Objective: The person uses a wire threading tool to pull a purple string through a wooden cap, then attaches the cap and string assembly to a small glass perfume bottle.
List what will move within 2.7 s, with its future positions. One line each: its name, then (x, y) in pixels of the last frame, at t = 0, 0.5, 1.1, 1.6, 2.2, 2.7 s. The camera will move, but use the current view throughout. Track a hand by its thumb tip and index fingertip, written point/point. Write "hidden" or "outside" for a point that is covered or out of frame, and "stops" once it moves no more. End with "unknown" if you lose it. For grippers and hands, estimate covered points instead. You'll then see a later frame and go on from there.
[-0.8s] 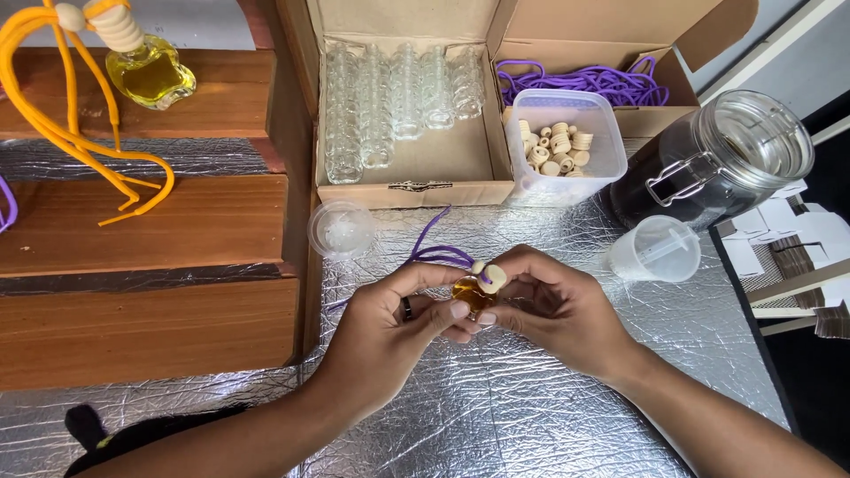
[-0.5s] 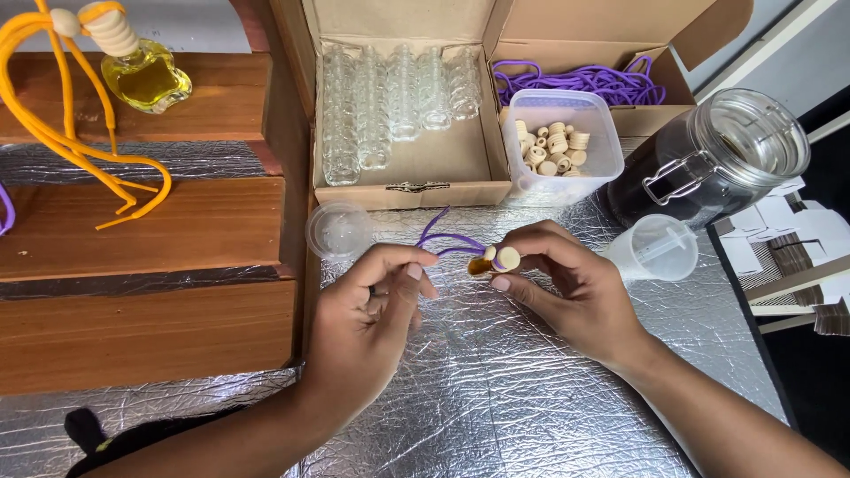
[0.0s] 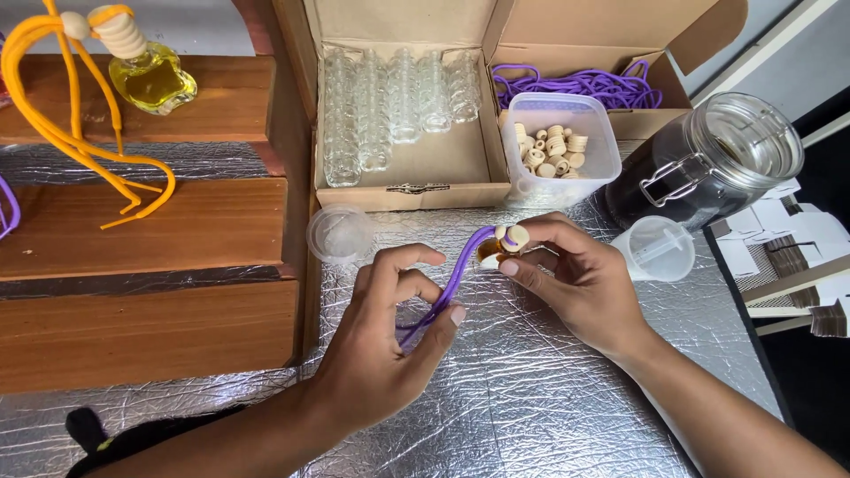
small amber perfume bottle with wooden cap and purple string: (498, 247) (493, 245) (483, 231) (470, 226) stops
left hand: (461, 315)/(444, 261) (448, 305)/(442, 278) (436, 304)/(429, 264) (454, 330)/(455, 277) (455, 332)/(453, 296) (461, 315)/(461, 285)
right hand: (508, 275)/(504, 236) (506, 272)/(503, 235) (503, 255)/(496, 221) (504, 252)/(494, 216) (502, 254)/(492, 217) (494, 269)/(486, 216)

